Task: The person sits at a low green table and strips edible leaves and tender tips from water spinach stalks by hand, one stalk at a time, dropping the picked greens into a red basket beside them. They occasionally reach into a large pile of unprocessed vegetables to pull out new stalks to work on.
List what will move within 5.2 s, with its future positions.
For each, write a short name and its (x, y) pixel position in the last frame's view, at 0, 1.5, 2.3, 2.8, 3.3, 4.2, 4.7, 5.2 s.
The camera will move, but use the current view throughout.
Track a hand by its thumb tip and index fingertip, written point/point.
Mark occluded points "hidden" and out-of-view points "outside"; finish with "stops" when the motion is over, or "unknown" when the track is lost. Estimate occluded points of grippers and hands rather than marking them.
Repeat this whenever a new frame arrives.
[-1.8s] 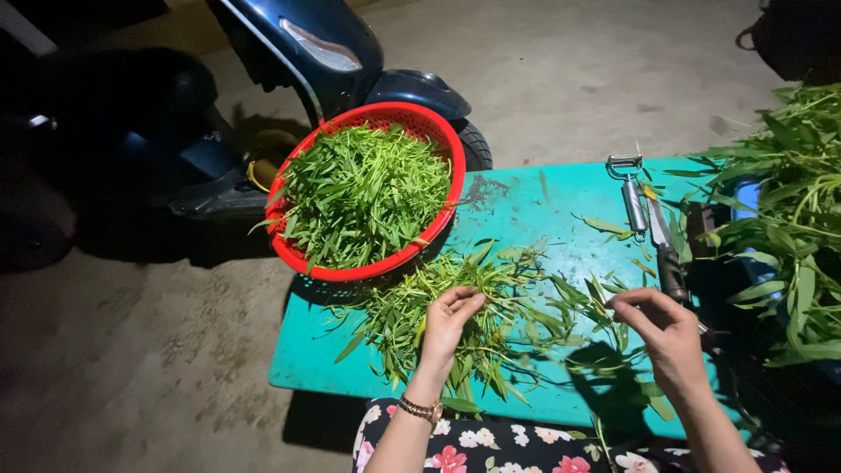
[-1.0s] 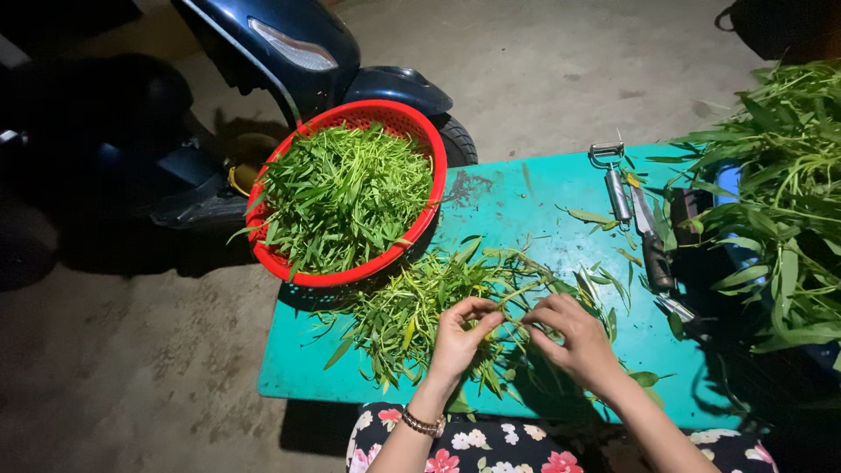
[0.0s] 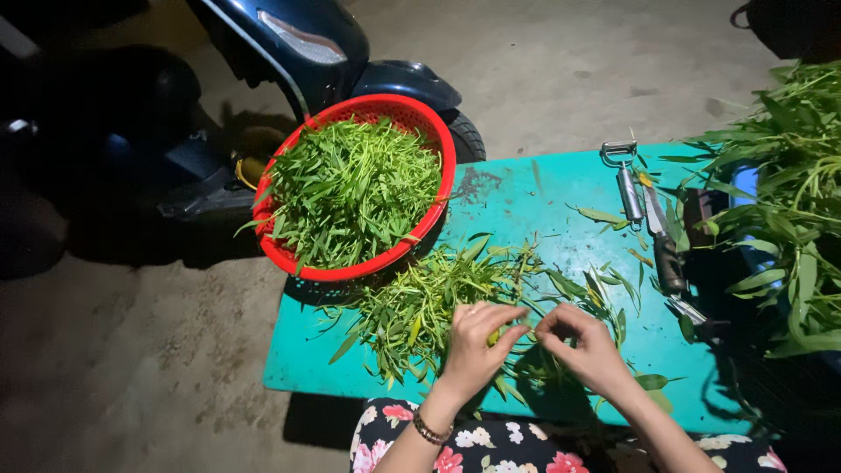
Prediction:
leafy water spinach sprig: (532, 335) (521, 329) (562, 350) (563, 330) (553, 342) (538, 337) (536, 349) (536, 349)
thin water spinach stalk: (604, 446) (604, 446) (604, 446) (604, 446) (604, 446) (604, 446) (604, 446) (577, 418)
left hand: (525, 329)/(522, 315) (506, 329)/(505, 326) (554, 352)/(543, 346) (490, 306)/(486, 294) (542, 334)/(539, 323) (529, 332)/(534, 326) (515, 333)/(515, 305) (581, 395)/(572, 389)
right hand: (542, 336)/(544, 335) (537, 336)/(536, 330) (568, 306)/(555, 310) (585, 296)/(568, 292) (576, 299)/(554, 292) (553, 302)/(538, 301) (678, 282)/(658, 282) (708, 279)/(701, 268)

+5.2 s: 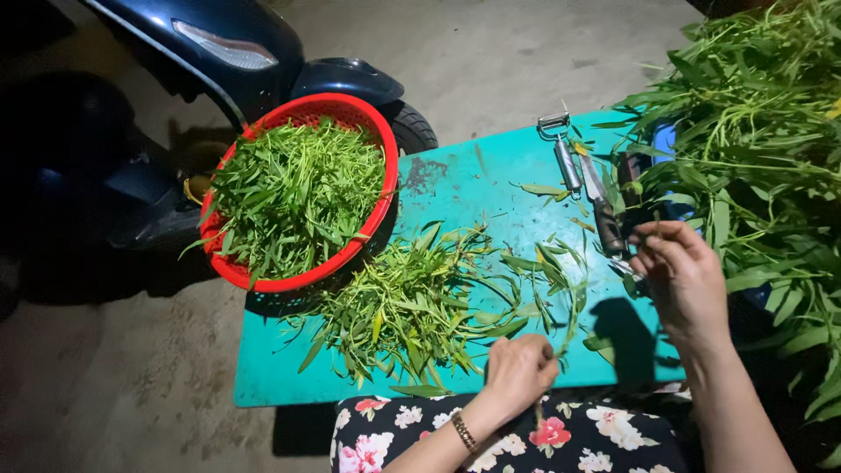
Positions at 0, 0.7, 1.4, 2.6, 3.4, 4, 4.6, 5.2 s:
wooden-handled small knife: (601, 204) (601, 204) (601, 204) (601, 204) (601, 204) (601, 204) (601, 204) (583, 206)
thin water spinach stalk: (541, 388) (511, 321) (492, 329) (489, 380) (484, 353) (484, 339) (494, 327) (495, 324)
left hand: (554, 364)/(545, 360) (504, 325)/(497, 325) (472, 309)/(468, 309) (454, 301)/(446, 279) (497, 318)/(509, 311) (477, 302)/(483, 304) (488, 311)/(496, 308) (492, 317)/(499, 311)
right hand: (652, 236)/(645, 227) (546, 322)/(528, 300) (588, 260)/(579, 254) (495, 333)/(488, 338) (609, 268)/(591, 247) (517, 313)/(515, 291) (633, 269)/(636, 263) (577, 262)/(579, 235)

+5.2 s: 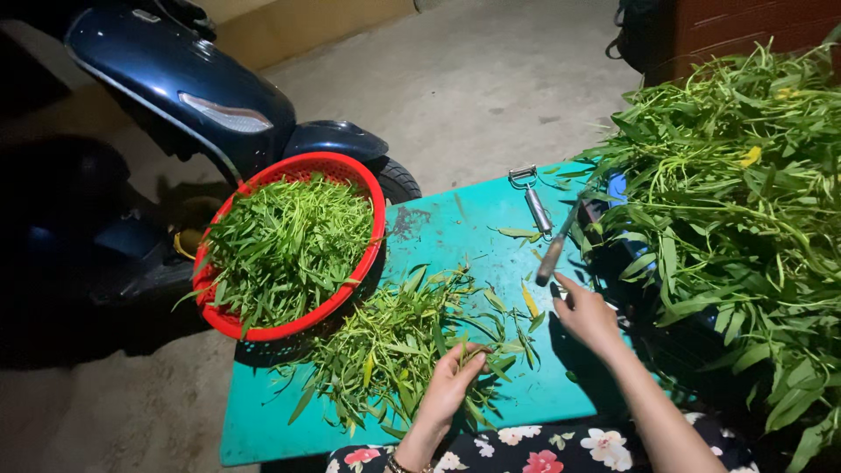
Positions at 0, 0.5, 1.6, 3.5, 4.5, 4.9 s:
pile of water spinach trimmings: (390, 344) (390, 344) (390, 344) (390, 344) (390, 344) (423, 300)
left hand: (482, 358)/(488, 351) (481, 358)/(488, 351) (411, 344)/(420, 336) (323, 393)/(312, 386) (369, 326)/(345, 326) (431, 308)/(418, 291)
right hand: (559, 299)/(558, 273) (575, 300)/(579, 284) (569, 181)/(576, 164) outside (509, 331)/(540, 302) (432, 315)/(443, 294)

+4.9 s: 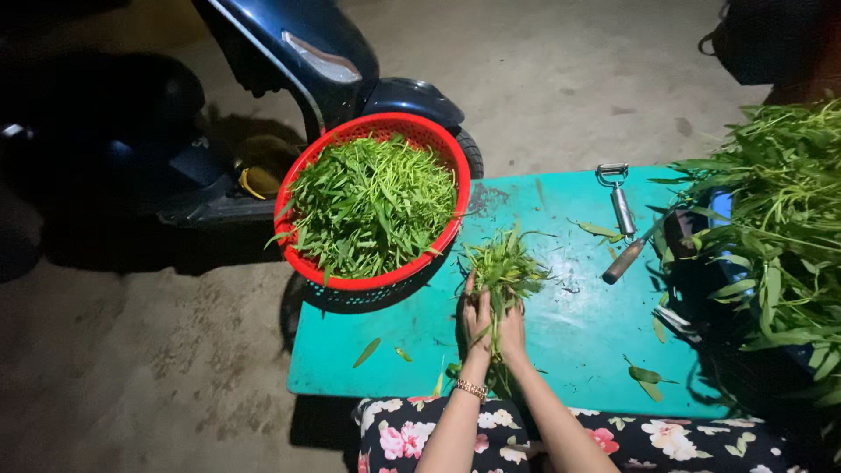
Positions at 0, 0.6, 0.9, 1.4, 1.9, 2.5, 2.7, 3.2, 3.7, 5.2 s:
pile of water spinach trimmings: (499, 279) (633, 252) outside outside stops
handful of leaf scraps: hidden (514, 265) (514, 265) (514, 265) (514, 265) (514, 265) (514, 265) (514, 265) (514, 265) (507, 299)
left hand: (484, 284)/(471, 264) (597, 284)/(595, 248) outside outside (569, 392)/(571, 376) (374, 394)/(362, 398) (334, 411)/(323, 417) (382, 395)/(366, 378) (483, 323)/(479, 314) (494, 291)/(476, 269)
right hand: (483, 291)/(495, 272) (607, 304)/(627, 268) outside outside outside (606, 350)/(615, 336) (585, 335)/(588, 328) (504, 329)/(502, 295) (566, 223)/(586, 203) (513, 292)/(514, 269)

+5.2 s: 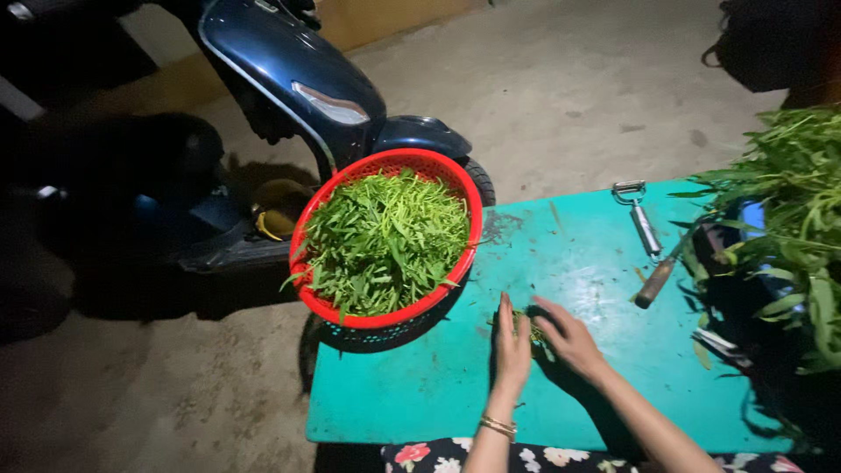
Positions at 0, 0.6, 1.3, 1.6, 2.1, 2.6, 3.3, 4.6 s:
handful of leaf scraps: (534, 331) (514, 335) (671, 311) outside outside hidden hidden hidden
large bunch of water spinach: (788, 191) (788, 191) (788, 191) (788, 191) (788, 191) (788, 191) (788, 191) outside
left hand: (517, 322)/(497, 299) (462, 353)/(460, 341) (549, 347)/(522, 318) (548, 329)/(548, 326) outside outside outside outside
right hand: (538, 321)/(537, 297) (521, 351)/(507, 326) (660, 288)/(654, 275) (836, 374)/(829, 356) outside outside outside (780, 415)/(808, 383)

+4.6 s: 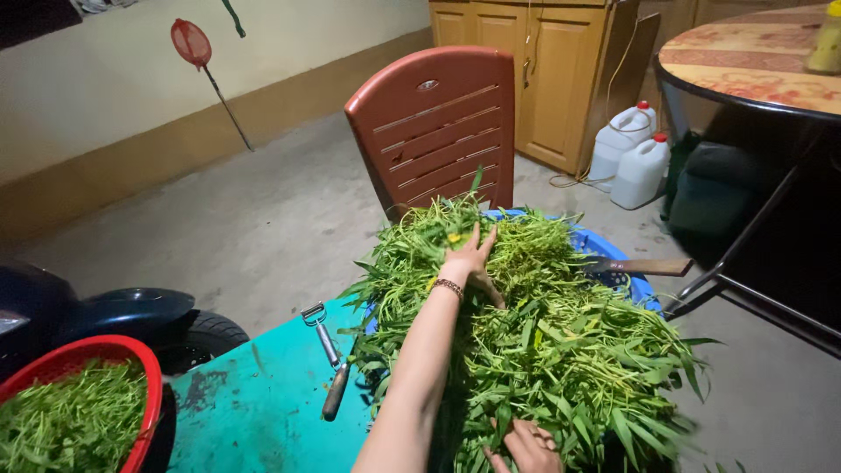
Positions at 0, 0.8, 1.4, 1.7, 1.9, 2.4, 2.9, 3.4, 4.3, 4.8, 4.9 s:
large bunch of water spinach: (467, 256) (481, 229) (483, 218) (508, 284) (510, 295) (490, 298) (514, 280) (509, 296) (505, 278) (494, 281) (495, 280)
left hand: (501, 305)/(495, 223) (462, 236)/(458, 219) (469, 228)/(455, 215) (538, 342)/(513, 286) (534, 355)/(517, 280) (408, 273)/(381, 260) (529, 282)/(478, 234) (539, 346)/(496, 269) (481, 272)/(447, 260) (483, 309)/(446, 285) (485, 316)/(449, 289)
right hand: (488, 450)/(491, 414) (495, 437)/(502, 411) (527, 372)/(535, 352) (527, 343)/(541, 308) (530, 354)/(545, 319) (536, 373)/(552, 335) (531, 372)/(547, 337) (563, 366)/(566, 347) (539, 353)/(559, 315) (498, 313)/(503, 312) (503, 306)/(503, 307)

